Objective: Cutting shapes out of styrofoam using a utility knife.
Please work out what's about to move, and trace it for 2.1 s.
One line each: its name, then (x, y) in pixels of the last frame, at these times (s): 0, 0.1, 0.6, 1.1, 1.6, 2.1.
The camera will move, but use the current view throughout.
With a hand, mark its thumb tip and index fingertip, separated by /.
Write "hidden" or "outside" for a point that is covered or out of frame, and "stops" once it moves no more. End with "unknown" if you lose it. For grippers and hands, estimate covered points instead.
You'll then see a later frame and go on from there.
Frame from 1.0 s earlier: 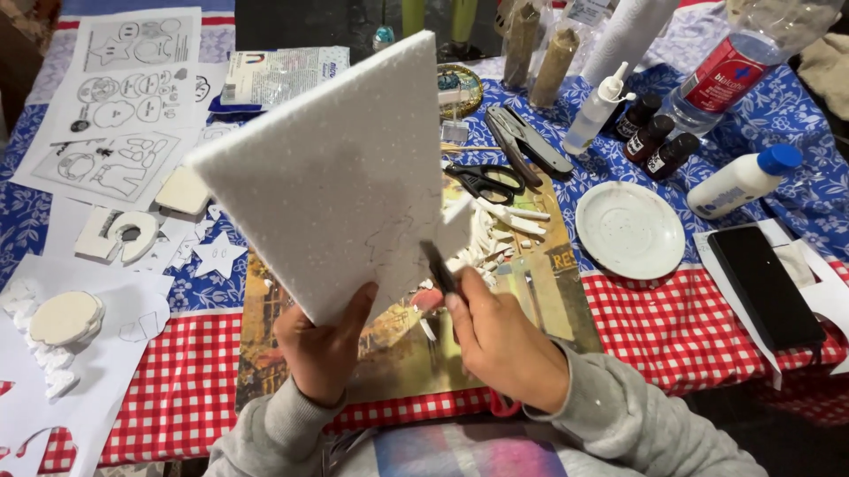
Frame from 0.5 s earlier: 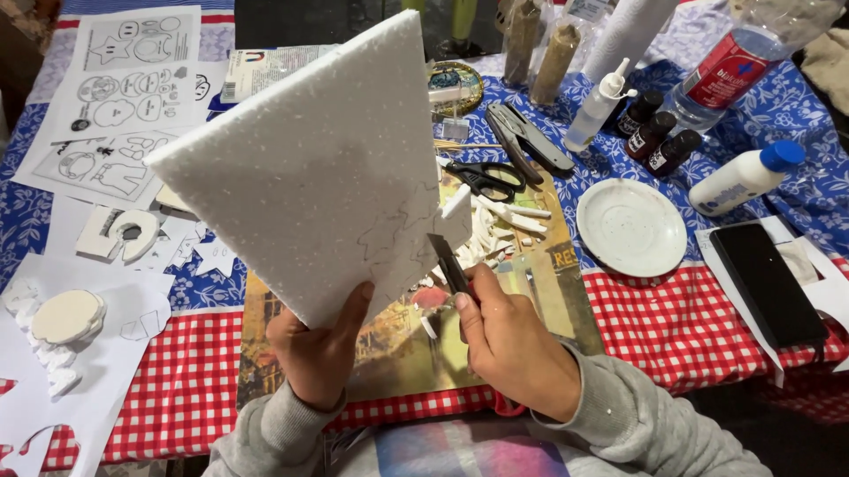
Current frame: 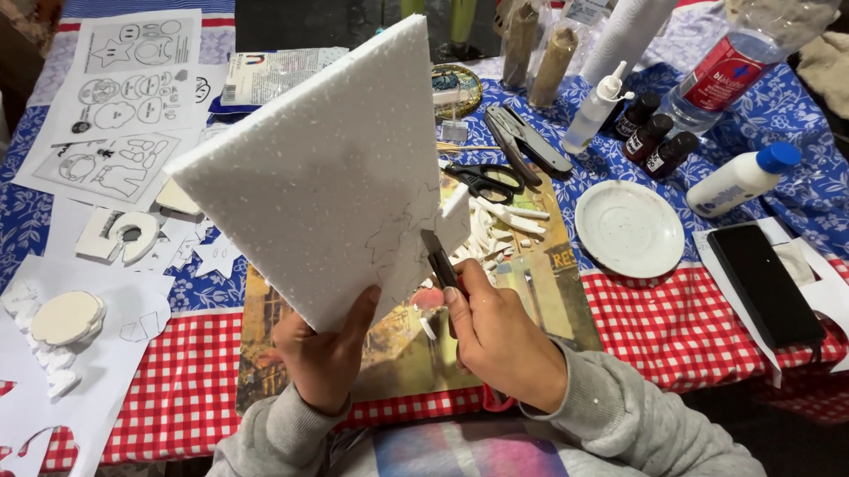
white styrofoam sheet: (332, 176) (336, 179) (336, 183) (313, 181) (356, 200) (381, 165)
red and black utility knife: (459, 310) (459, 313) (446, 311) (539, 252) (513, 262) (522, 253)
left hand: (369, 295)/(363, 285) (367, 293)/(359, 283) (371, 295)/(364, 291) (348, 289)/(343, 275) (363, 295)/(358, 262) (367, 312)/(358, 257)
right hand: (449, 292)/(454, 294) (451, 296)/(456, 295) (438, 290)/(438, 289) (516, 239)/(516, 224) (484, 278)/(469, 245) (487, 263)/(478, 247)

